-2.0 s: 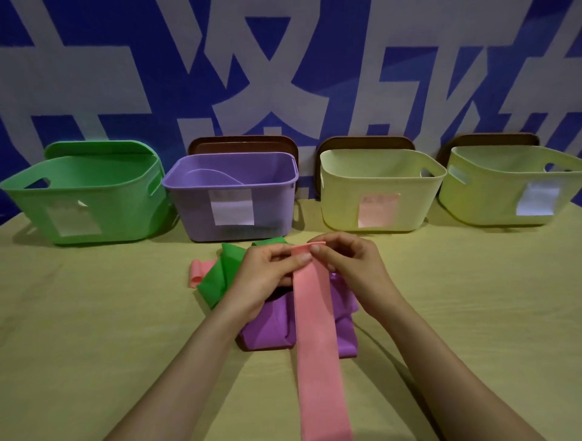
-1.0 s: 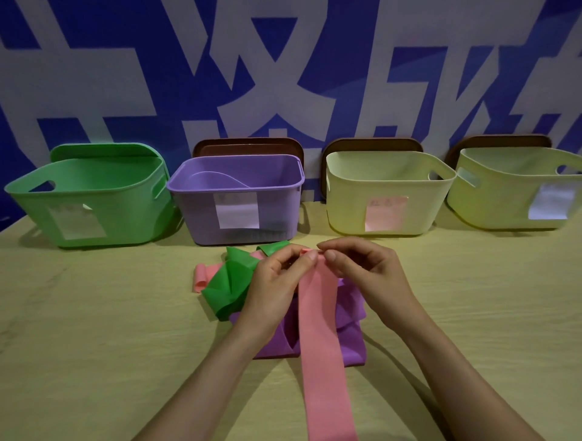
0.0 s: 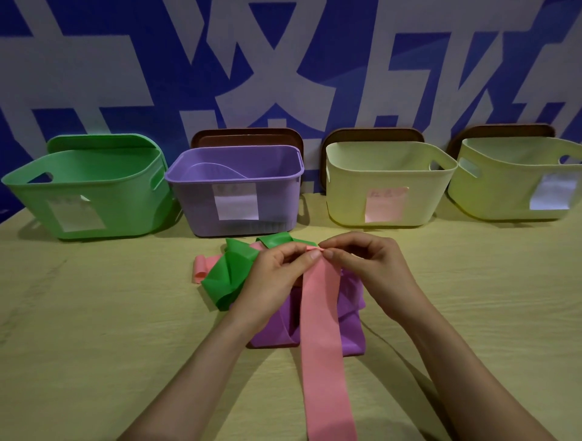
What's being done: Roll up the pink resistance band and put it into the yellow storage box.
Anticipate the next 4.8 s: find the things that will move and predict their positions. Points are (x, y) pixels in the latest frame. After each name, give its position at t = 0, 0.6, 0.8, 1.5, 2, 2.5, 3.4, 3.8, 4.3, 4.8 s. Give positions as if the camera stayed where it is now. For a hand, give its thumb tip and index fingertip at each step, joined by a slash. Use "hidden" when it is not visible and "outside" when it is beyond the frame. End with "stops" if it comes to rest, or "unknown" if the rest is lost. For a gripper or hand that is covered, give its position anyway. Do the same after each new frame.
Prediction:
left hand: (317, 253)/(325, 251) (319, 252)/(326, 250) (315, 249)/(322, 247) (318, 258)/(321, 248) (317, 254)/(317, 248) (323, 262)/(325, 251) (318, 256)/(320, 249) (316, 250)/(320, 250) (321, 257)/(319, 248) (326, 266)/(319, 260)

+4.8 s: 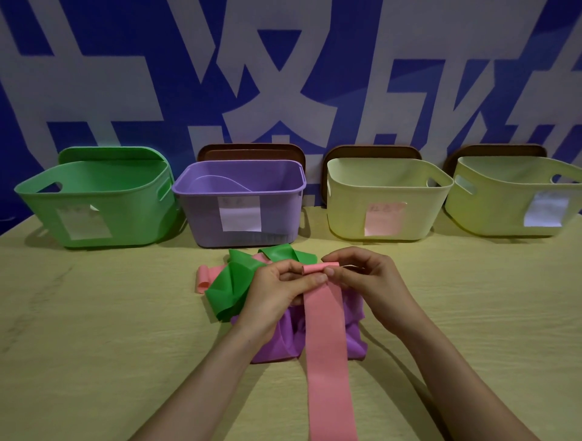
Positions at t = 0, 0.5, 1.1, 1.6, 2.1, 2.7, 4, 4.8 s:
left hand: (327, 278)/(320, 272) (319, 265)/(320, 263) (332, 273)/(328, 259) (336, 278)/(328, 267) (334, 281)/(337, 273) (332, 273)/(328, 261) (323, 272)/(327, 260) (321, 266)/(331, 259)
right hand: (327, 272)/(323, 261) (326, 277)/(325, 259) (335, 256)/(327, 262) (337, 252)/(325, 259) (338, 252)/(328, 254) (326, 264)/(321, 251) (330, 270)/(327, 255) (325, 273)/(327, 260)

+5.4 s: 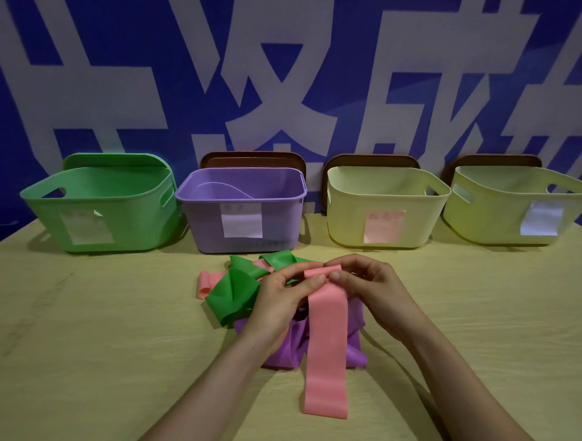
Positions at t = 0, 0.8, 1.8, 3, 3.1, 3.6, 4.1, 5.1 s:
pink resistance band: (327, 336) (326, 330) (330, 323) (325, 303) (324, 303) (326, 296) (323, 291) (322, 275)

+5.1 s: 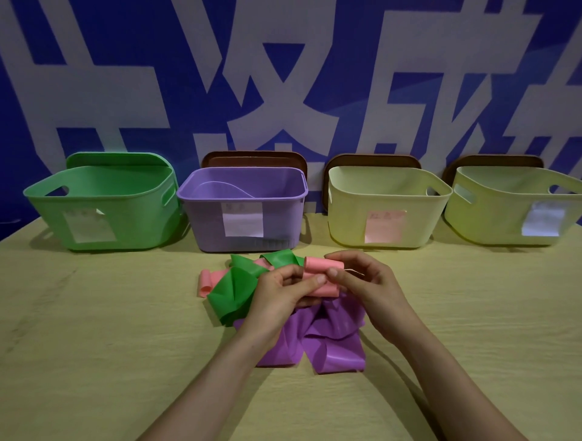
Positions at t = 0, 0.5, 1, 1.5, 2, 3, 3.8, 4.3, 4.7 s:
pink resistance band: (323, 275) (328, 275) (318, 272) (320, 272) (323, 261) (409, 98) (353, 216) (345, 218) (348, 213)
left hand: (324, 279)/(323, 270) (322, 269)/(328, 268) (311, 262)/(321, 264) (320, 287)/(317, 263) (322, 274)/(320, 258) (390, 123)/(389, 116) (351, 187)/(358, 188) (349, 180)/(352, 194) (350, 167)/(340, 188)
right hand: (330, 273)/(327, 260) (330, 283)/(321, 263) (330, 278)/(322, 260) (327, 276)/(323, 261) (323, 273)/(332, 250) (406, 106)/(407, 98) (349, 208)/(353, 214) (346, 212)/(348, 217) (358, 203)/(359, 202)

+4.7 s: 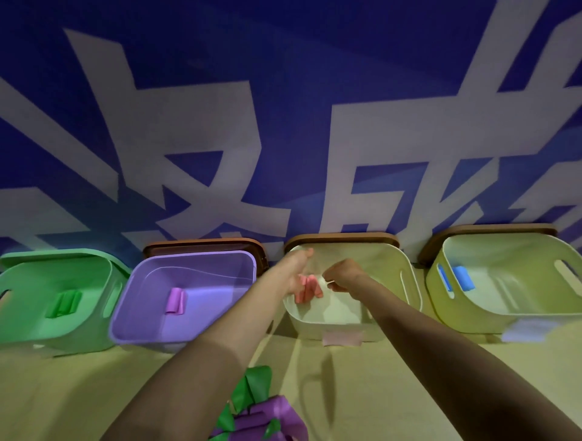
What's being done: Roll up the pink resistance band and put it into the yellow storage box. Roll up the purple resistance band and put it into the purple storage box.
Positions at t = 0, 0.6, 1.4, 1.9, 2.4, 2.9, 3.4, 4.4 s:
pink resistance band: (316, 287) (316, 287) (313, 291) (318, 293) (319, 293) (312, 290) (314, 289) (280, 337)
left hand: (312, 252)/(304, 266) (297, 268)/(296, 282) (314, 256)/(313, 269) (315, 256)/(318, 271) (312, 254)/(312, 270) (311, 254)/(316, 269) (310, 255)/(314, 272) (223, 381)/(225, 377)
right hand: (326, 279)/(326, 280) (325, 286)/(326, 288) (313, 288)/(315, 287) (311, 280)/(313, 279) (314, 285)/(318, 286) (307, 279)/(310, 285) (315, 286)/(320, 287) (235, 386)/(234, 378)

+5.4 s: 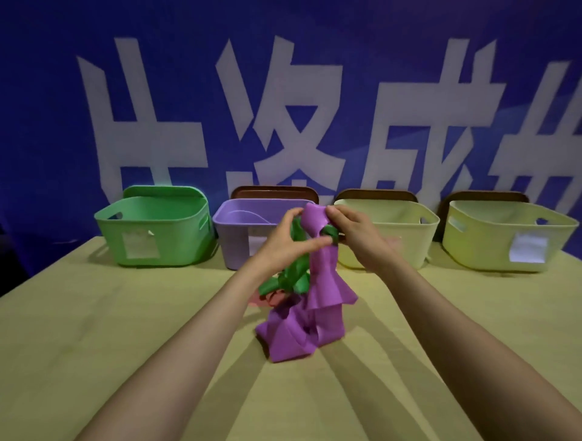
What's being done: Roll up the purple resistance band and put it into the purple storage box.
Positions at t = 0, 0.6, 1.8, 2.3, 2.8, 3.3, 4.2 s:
purple resistance bands: (314, 296) (310, 277) (316, 278) (327, 286) (327, 281) (334, 285) (334, 286)
green resistance bands: (294, 266) (277, 292) stops
left hand: (326, 233)/(310, 215) (307, 252)/(258, 243) (312, 281)/(305, 269) (316, 215)/(322, 224) (304, 257)/(301, 246) (295, 185)/(304, 179) (306, 186)/(306, 182)
right hand: (325, 208)/(317, 217) (326, 232)/(322, 233) (355, 209)/(346, 211) (328, 233)/(317, 234) (368, 214)/(361, 216) (356, 260)/(364, 260) (311, 189)/(325, 165)

